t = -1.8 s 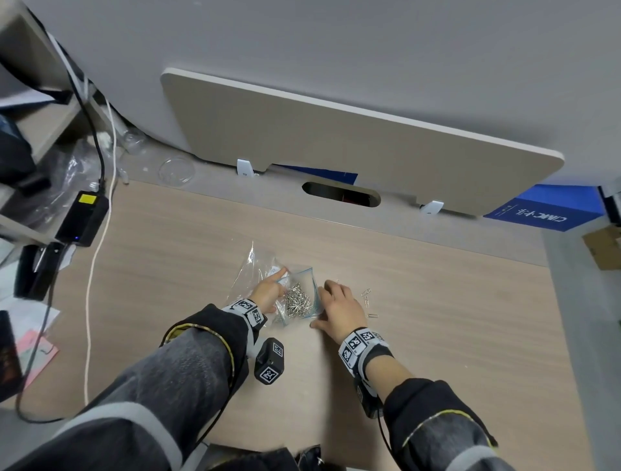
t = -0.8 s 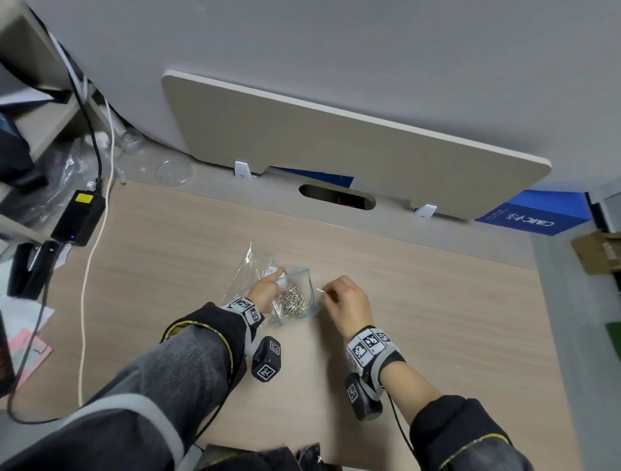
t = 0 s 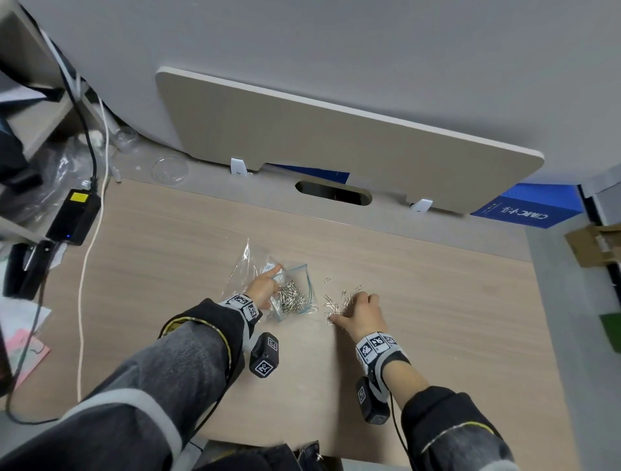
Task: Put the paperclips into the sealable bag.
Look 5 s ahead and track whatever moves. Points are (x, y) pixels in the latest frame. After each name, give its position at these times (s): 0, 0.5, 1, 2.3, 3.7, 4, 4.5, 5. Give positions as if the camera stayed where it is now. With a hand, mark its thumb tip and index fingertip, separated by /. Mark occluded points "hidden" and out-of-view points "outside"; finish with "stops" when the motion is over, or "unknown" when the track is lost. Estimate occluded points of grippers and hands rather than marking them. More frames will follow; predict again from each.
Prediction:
small clear zip bag of paperclips: (292, 292) (292, 292) (293, 293) (293, 293) (292, 294) (293, 294) (284, 291) (266, 291)
bunch of silver paperclips: (339, 305) (331, 300) (333, 306) (333, 306) (333, 302) (340, 301) (353, 298) (353, 298)
left hand: (277, 290)/(281, 268) (275, 290)/(280, 268) (276, 290)/(280, 268) (278, 288)/(282, 267) (275, 290)/(280, 267) (271, 293)/(280, 266) (268, 290)/(275, 268) (249, 290)/(260, 269)
right hand: (331, 318)/(355, 305) (338, 313)/(340, 308) (348, 305)/(347, 308) (336, 333)/(333, 338) (340, 307)/(343, 309) (315, 289)/(322, 291) (335, 292)/(333, 296) (304, 296)/(295, 302)

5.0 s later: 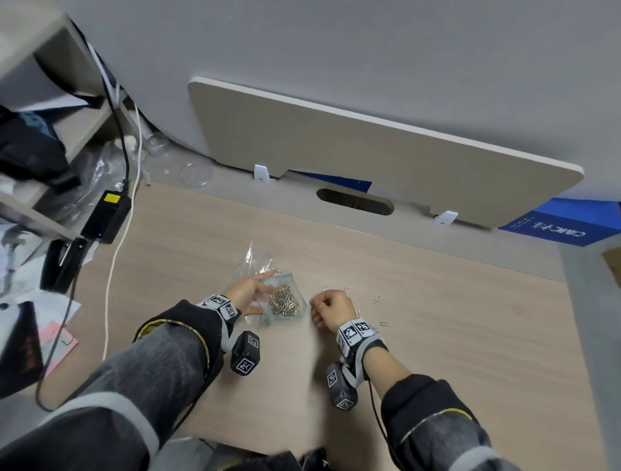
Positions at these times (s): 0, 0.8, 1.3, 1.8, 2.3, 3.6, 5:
small clear zip bag of paperclips: (283, 297) (286, 299) (296, 295) (315, 300) (326, 304) stops
bunch of silver paperclips: (372, 311) (372, 311) (372, 311) (372, 311) (372, 311) (363, 310) (360, 321)
left hand: (266, 295)/(278, 275) (275, 294)/(281, 273) (283, 292)/(290, 271) (301, 296)/(308, 277) (312, 298)/(316, 278) stops
right hand: (320, 305)/(312, 310) (335, 297)/(332, 290) (328, 322)/(318, 318) (380, 318)/(376, 313) (356, 337)/(347, 335) (367, 324)/(373, 315) (380, 318)/(381, 319)

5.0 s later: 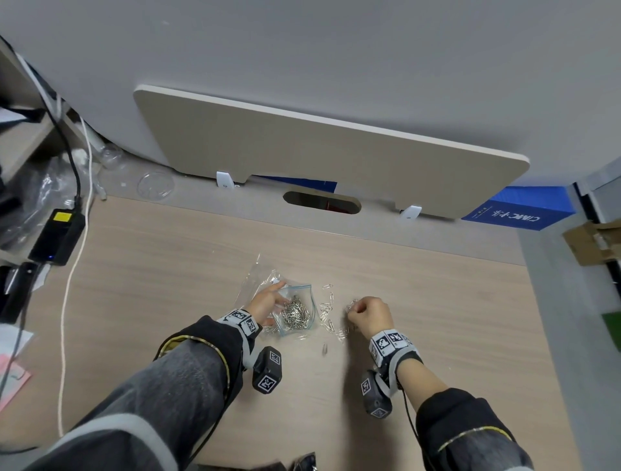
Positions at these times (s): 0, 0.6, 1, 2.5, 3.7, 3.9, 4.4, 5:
small clear zip bag of paperclips: (296, 309) (295, 309) (283, 312) (296, 319) (301, 313) stops
left hand: (282, 302)/(290, 283) (284, 302)/(289, 283) (270, 306)/(277, 288) (282, 311)/(288, 294) (281, 311)/(290, 298) (281, 313)/(288, 299) (281, 310)/(291, 298) (283, 312)/(293, 296)
right hand: (352, 317)/(352, 318) (317, 310)/(313, 313) (317, 330)/(314, 337) (336, 368)/(333, 374) (325, 344)/(326, 303) (327, 324)/(328, 317) (344, 355)/(342, 340) (313, 310)/(311, 312)

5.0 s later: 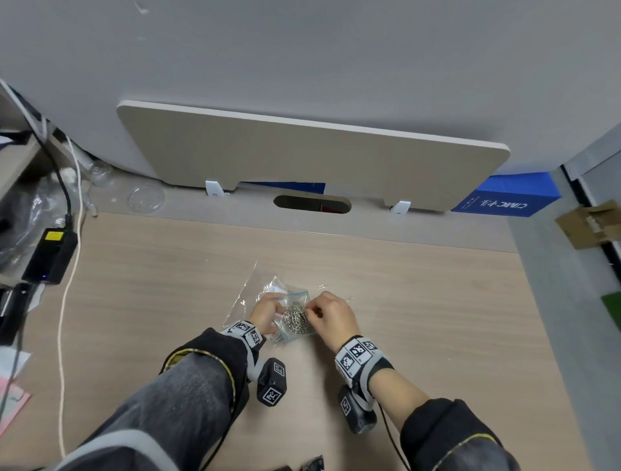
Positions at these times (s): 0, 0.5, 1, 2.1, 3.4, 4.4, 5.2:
right hand: (308, 310)/(306, 312) (347, 333)/(345, 332) (325, 335)/(352, 329) (332, 309)/(334, 312) (347, 317)/(346, 311) (329, 314)/(330, 318) (333, 333)/(342, 333)

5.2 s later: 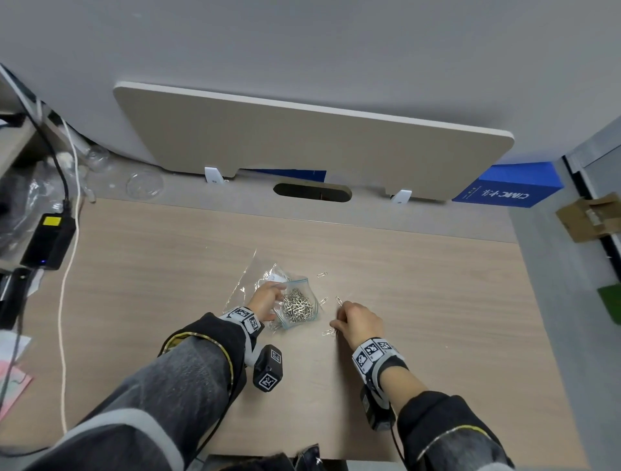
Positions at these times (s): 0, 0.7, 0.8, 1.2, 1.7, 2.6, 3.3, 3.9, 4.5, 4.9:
bunch of silver paperclips: (332, 315) (332, 315) (332, 315) (333, 313) (335, 312) (326, 304) (331, 310) (332, 308) (325, 301) (331, 305)
right hand: (332, 320)/(341, 320) (330, 325)/(343, 327) (329, 321)/(347, 325) (329, 322)/(342, 319) (339, 318)/(343, 320) (333, 302)/(331, 304) (333, 315)/(341, 308) (336, 311)/(337, 313) (333, 296)/(329, 296) (322, 311)/(338, 302)

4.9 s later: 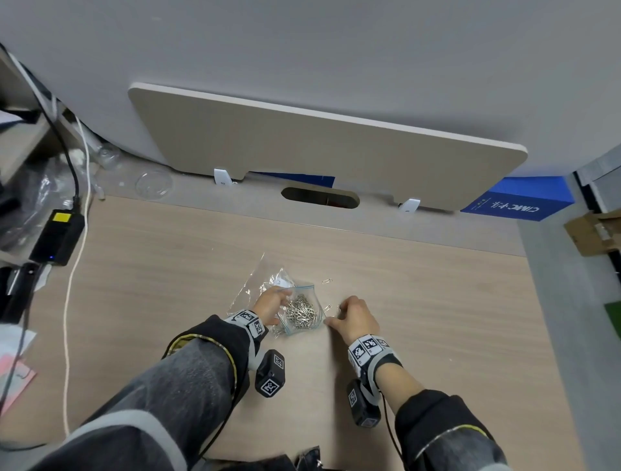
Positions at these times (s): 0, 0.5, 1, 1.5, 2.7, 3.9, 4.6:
bunch of silver paperclips: (335, 313) (328, 312) (336, 313) (336, 316) (309, 306) hidden hidden
right hand: (326, 319)/(342, 310) (329, 317)/(333, 318) (333, 322)/(342, 314) (335, 330)/(336, 315) (309, 310)/(311, 313) (342, 317)/(343, 320) (337, 309)/(333, 303)

